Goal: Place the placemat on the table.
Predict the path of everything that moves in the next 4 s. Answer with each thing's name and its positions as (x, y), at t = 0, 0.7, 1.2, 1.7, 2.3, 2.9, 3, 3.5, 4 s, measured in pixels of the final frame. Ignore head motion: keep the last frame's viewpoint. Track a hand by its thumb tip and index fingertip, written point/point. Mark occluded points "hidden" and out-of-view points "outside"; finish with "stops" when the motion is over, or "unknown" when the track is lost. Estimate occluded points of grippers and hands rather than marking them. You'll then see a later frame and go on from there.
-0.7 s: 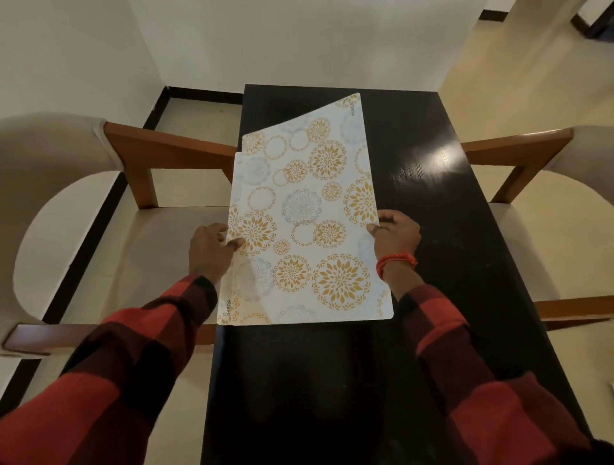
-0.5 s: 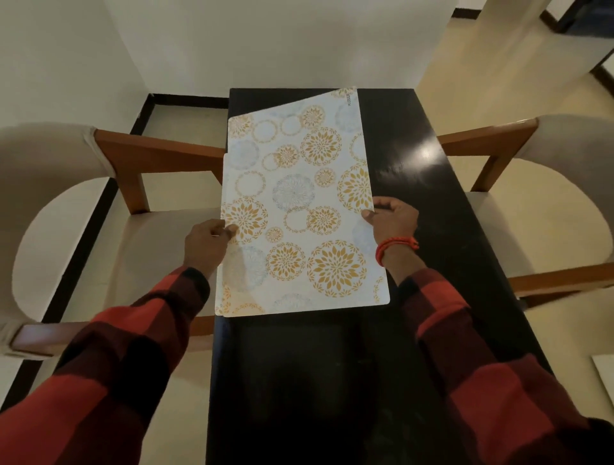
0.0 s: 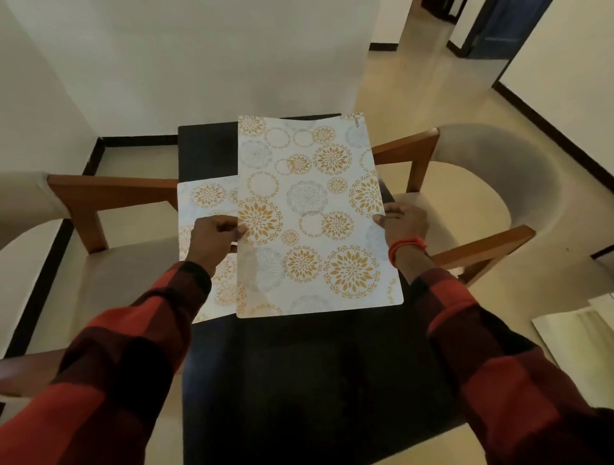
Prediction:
white placemat with gold and gray floral circles: (308, 209) (363, 207) (351, 211) (349, 209) (350, 208) stops
left hand: (244, 231)/(240, 225) (318, 220)/(317, 217) (315, 223)/(308, 221) (312, 222)/(306, 220) (312, 226)/(310, 225) (312, 224)/(308, 218) (312, 224)/(308, 218) (314, 225)/(309, 219) (313, 219)/(310, 217)
right hand: (374, 219)/(383, 210) (421, 212)/(420, 211) (397, 214)/(395, 208) (394, 213)/(393, 208) (397, 209)/(396, 208) (398, 208)/(395, 206) (397, 209)/(394, 207) (398, 212)/(396, 206) (399, 212)/(399, 204)

